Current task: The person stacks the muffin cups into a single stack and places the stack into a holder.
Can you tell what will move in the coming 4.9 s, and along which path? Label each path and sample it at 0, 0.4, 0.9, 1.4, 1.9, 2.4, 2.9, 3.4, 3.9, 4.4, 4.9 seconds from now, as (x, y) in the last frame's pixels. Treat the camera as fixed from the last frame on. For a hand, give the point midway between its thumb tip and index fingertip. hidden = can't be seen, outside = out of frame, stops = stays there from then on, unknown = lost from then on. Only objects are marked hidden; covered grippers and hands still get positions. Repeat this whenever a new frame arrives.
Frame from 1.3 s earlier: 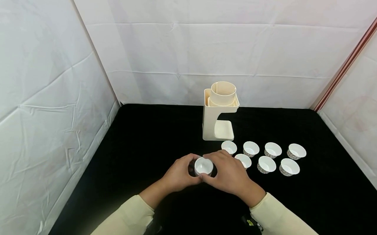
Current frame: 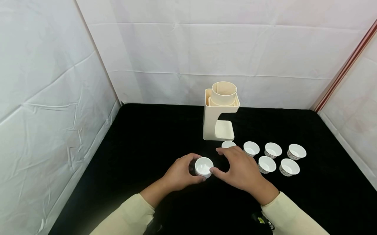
white paper muffin cup: (243, 160) (243, 160) (243, 160) (243, 160) (241, 161) (241, 161) (242, 160) (241, 158) (238, 157) (231, 158) (224, 158)
right hand: (210, 158) (219, 156) (230, 155) (236, 157) (237, 158) (237, 157) (237, 156) (236, 154) (233, 153) (227, 153) (221, 152)

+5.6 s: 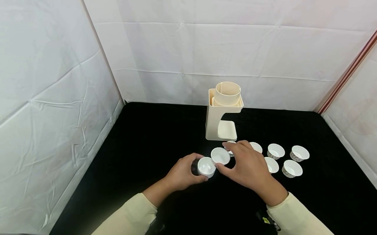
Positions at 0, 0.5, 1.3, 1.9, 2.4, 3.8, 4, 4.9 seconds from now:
white paper muffin cup: (220, 157) (215, 158) (208, 163) (207, 166) stops
right hand: (216, 153) (210, 155) (204, 159) (202, 162) (202, 163) (226, 154) (231, 154) (251, 155)

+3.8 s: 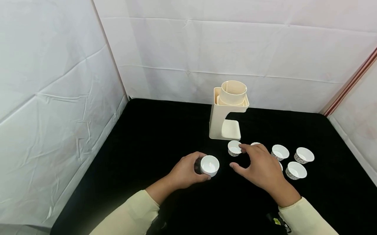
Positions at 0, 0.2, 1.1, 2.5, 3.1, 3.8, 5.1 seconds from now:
white paper muffin cup: (280, 167) (280, 167) (280, 167) (273, 166) (273, 164) (268, 160) (247, 155)
right hand: (230, 154) (235, 154) (254, 155) (263, 160) (262, 160) (257, 156) (238, 152)

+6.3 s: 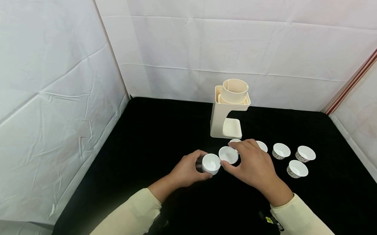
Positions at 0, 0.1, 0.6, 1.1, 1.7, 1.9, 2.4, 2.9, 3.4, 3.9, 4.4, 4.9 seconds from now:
white paper muffin cup: (229, 155) (227, 155) (221, 157) (217, 158) (214, 159) (213, 160) (212, 161) stops
right hand: (221, 152) (220, 152) (214, 153) (210, 154) (207, 155) (206, 155) (205, 156) (206, 159) (205, 159) (212, 156) (226, 153) (239, 152)

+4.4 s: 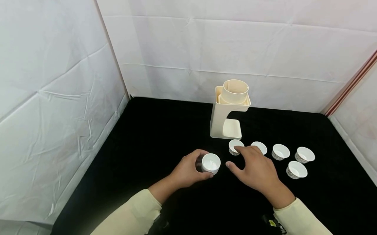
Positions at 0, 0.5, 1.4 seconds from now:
right hand: (226, 154) (239, 152) (262, 154)

